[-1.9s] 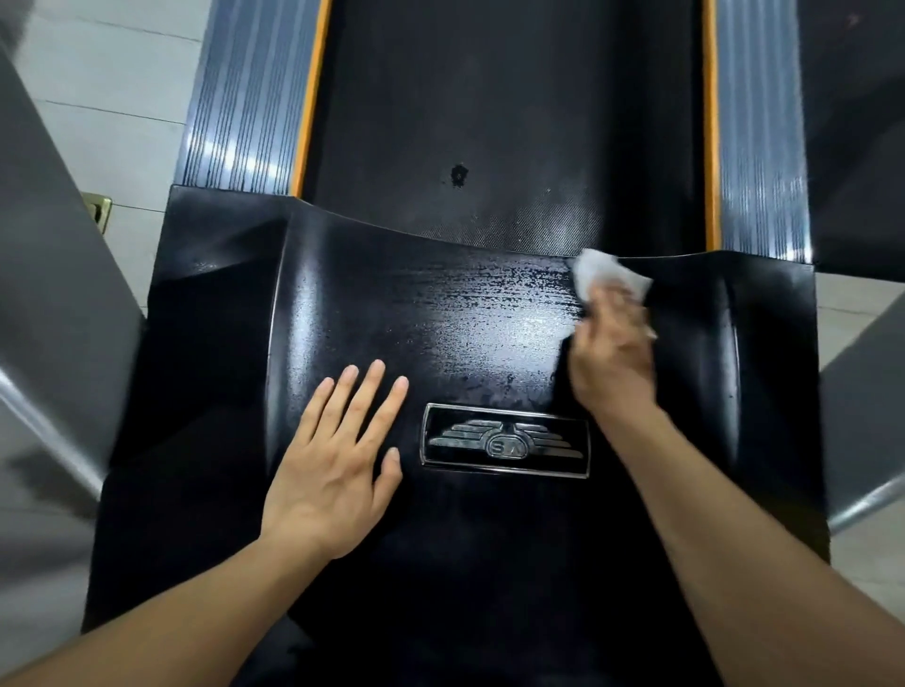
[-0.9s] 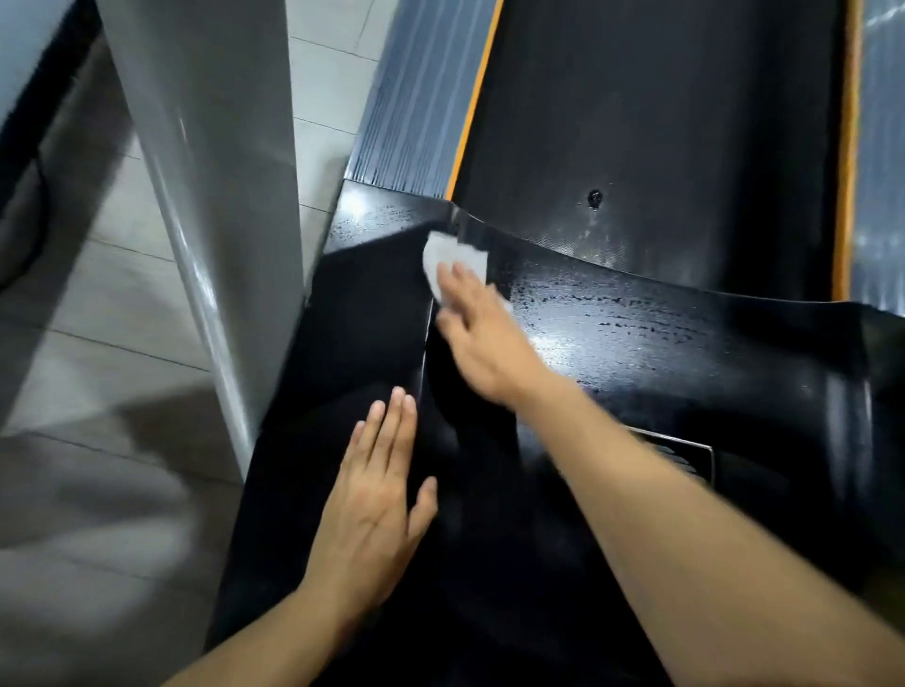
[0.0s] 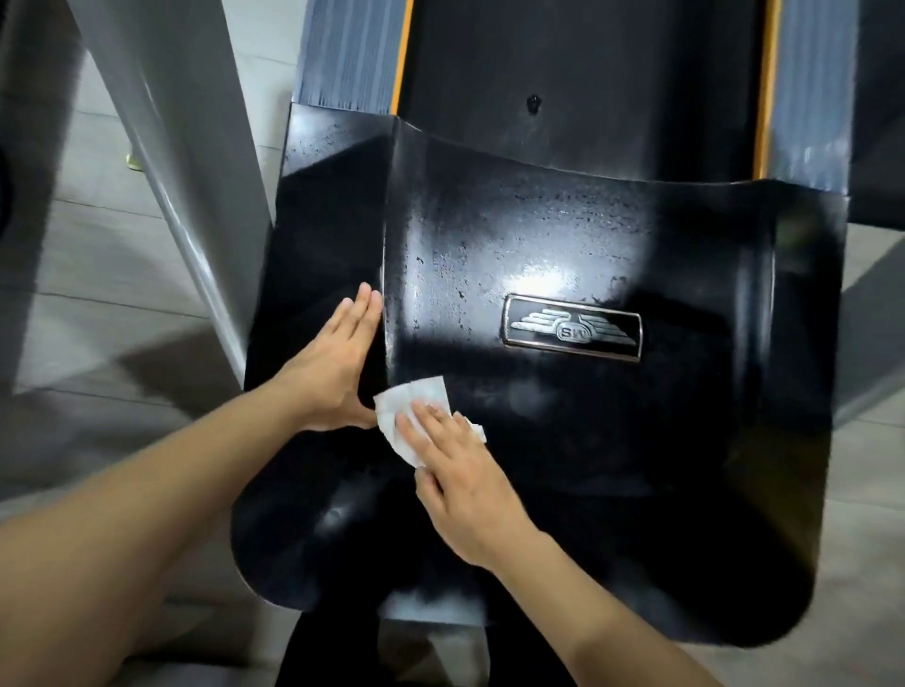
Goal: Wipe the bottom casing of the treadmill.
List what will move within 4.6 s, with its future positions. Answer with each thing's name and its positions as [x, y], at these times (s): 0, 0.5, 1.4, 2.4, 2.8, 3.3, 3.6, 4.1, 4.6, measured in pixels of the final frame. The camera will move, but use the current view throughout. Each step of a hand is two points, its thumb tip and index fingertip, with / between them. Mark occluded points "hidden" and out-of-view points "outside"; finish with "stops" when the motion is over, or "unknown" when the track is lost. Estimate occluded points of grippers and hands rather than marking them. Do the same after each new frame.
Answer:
white wet wipe: [414, 414] [530, 441] [673, 387] [630, 423] [740, 242] [716, 265] [737, 175] [609, 213] [484, 251]
left hand: [382, 422]/[374, 290] [417, 446]/[438, 378] [420, 446]/[428, 367] [512, 437]/[521, 372] [594, 375]/[594, 322] [600, 380]/[590, 275] [597, 380]/[587, 275] [522, 407]/[475, 307] [507, 423]/[455, 318]
right hand: [425, 467]/[404, 418] [519, 491]/[521, 440] [632, 420]/[663, 386] [647, 470]/[628, 427] [744, 292]/[735, 238] [723, 313]/[709, 263] [712, 227]/[723, 171] [608, 247]/[600, 215] [487, 294]/[474, 247]

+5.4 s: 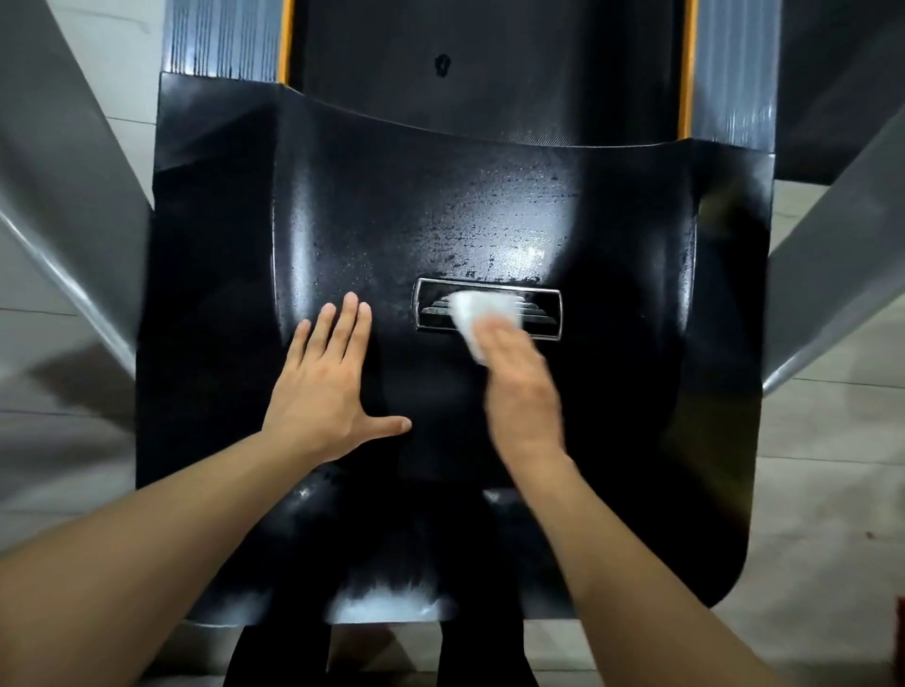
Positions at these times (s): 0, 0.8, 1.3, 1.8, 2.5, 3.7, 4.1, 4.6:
white wet wipe: [485, 317] [343, 399] [212, 256] [157, 132] [168, 162] [153, 263] [168, 371] [187, 314]
left hand: [417, 417]/[358, 297] [294, 407]/[239, 321] [212, 382]/[172, 311] [248, 419]/[171, 325] [251, 422]/[178, 323] [203, 494]/[163, 405] [163, 493]/[180, 401] [126, 498]/[176, 407]
right hand: [504, 363]/[489, 325] [386, 436]/[343, 407] [232, 315]/[215, 274] [195, 179]/[166, 158] [228, 174]/[177, 170] [193, 293]/[164, 284] [209, 426]/[193, 407] [205, 380]/[188, 321]

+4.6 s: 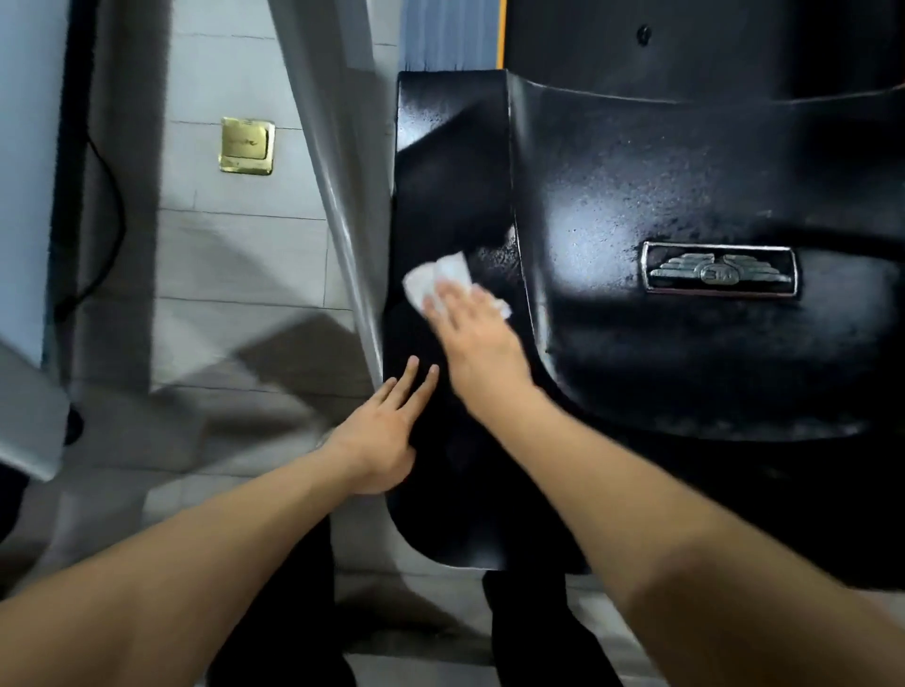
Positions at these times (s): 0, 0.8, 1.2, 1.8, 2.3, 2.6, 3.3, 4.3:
white wet wipe: [440, 283] [459, 374] [406, 436] [513, 431] [583, 573] [472, 476] [645, 486] [723, 578]
left hand: [399, 446]/[430, 367] [383, 377]/[449, 344] [372, 373]/[449, 344] [389, 391]/[451, 349] [412, 449]/[484, 433] [409, 449]/[484, 430] [411, 455]/[484, 437] [547, 506]/[625, 482]
right hand: [457, 342]/[437, 290] [460, 436]/[451, 387] [414, 491]/[402, 449] [468, 470]/[492, 433] [530, 582]/[582, 569] [460, 526]/[465, 485] [585, 504]/[639, 479] [660, 577]/[725, 572]

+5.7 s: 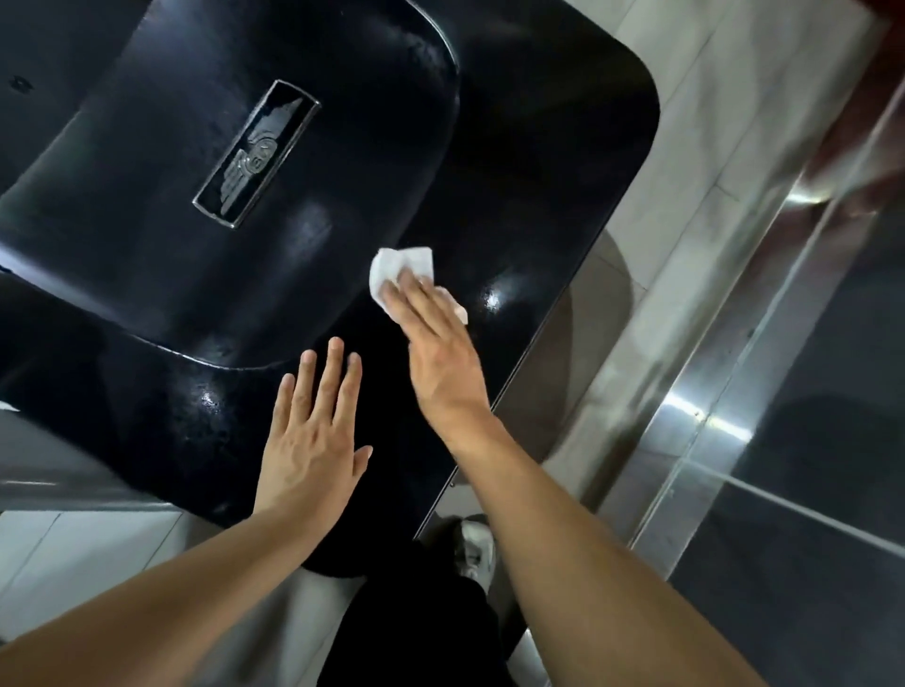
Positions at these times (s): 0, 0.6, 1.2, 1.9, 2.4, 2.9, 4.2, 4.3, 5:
white wet wipe: [402, 276] [537, 247] [574, 188] [517, 132] [528, 88] [522, 21] [317, 13] outside outside
left hand: [364, 450]/[343, 357] [371, 389]/[379, 293] [371, 385]/[375, 290] [425, 308]/[404, 222] [467, 209]/[428, 100] [467, 210]/[429, 96] [461, 209]/[420, 92] [462, 210]/[420, 89] [389, 61]/[340, 8]
right hand: [428, 332]/[404, 280] [518, 293]/[529, 247] [557, 242]/[566, 189] [524, 195]/[510, 134] [544, 143]/[519, 97] [545, 71]/[515, 36] [369, 19]/[319, 29] outside outside

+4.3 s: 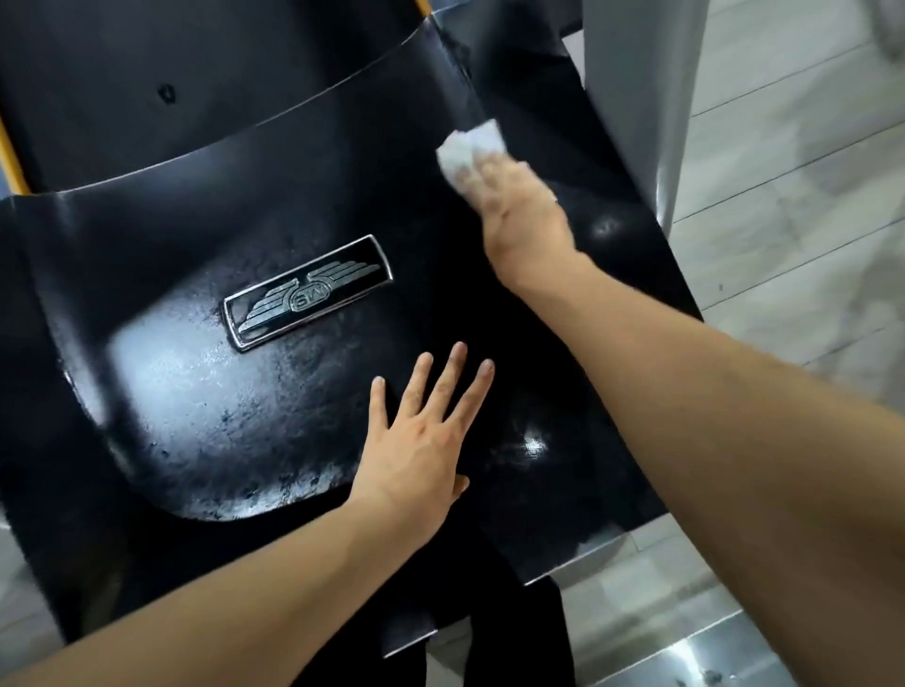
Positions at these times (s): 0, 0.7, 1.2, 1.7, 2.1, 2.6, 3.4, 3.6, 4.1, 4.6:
white wet wipe: [471, 154] [560, 146] [566, 88] [533, 17] outside [542, 6] [548, 130] [664, 212] [478, 124] [571, 73]
left hand: [463, 469]/[483, 356] [480, 293]/[465, 220] [455, 239]/[427, 144] [453, 241]/[429, 139] [454, 244]/[430, 138] [456, 244]/[432, 139] [482, 280]/[485, 205] [517, 326]/[523, 248] [481, 259]/[475, 189] [484, 263]/[481, 189]
right hand: [495, 196]/[463, 151] [579, 199]/[554, 152] [571, 143]/[555, 92] [529, 69]/[515, 29] [533, 27]/outside [553, 72]/[540, 12] [558, 184]/[529, 131] [666, 276]/[655, 216] [511, 181]/[476, 150] [572, 133]/[568, 72]

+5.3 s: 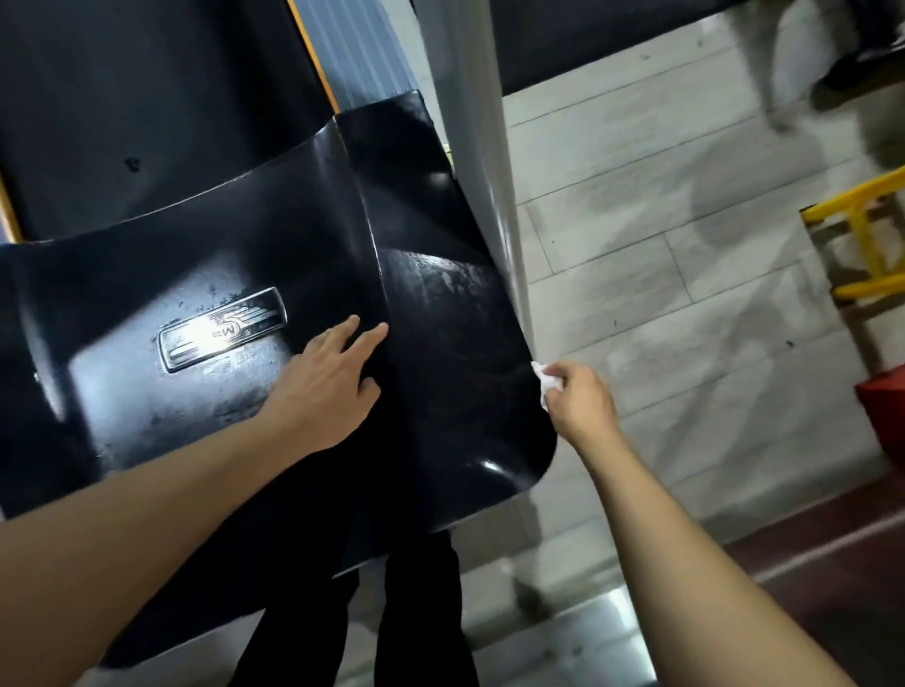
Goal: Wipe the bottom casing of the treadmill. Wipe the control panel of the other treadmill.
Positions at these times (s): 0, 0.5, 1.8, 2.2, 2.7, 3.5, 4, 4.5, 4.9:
white wet wipe: [546, 382] [748, 385] hidden hidden hidden hidden hidden hidden hidden
left hand: [371, 378]/[381, 318] [394, 500]/[447, 351] unknown
right hand: [556, 388]/[546, 372] [755, 454]/[742, 399] unknown

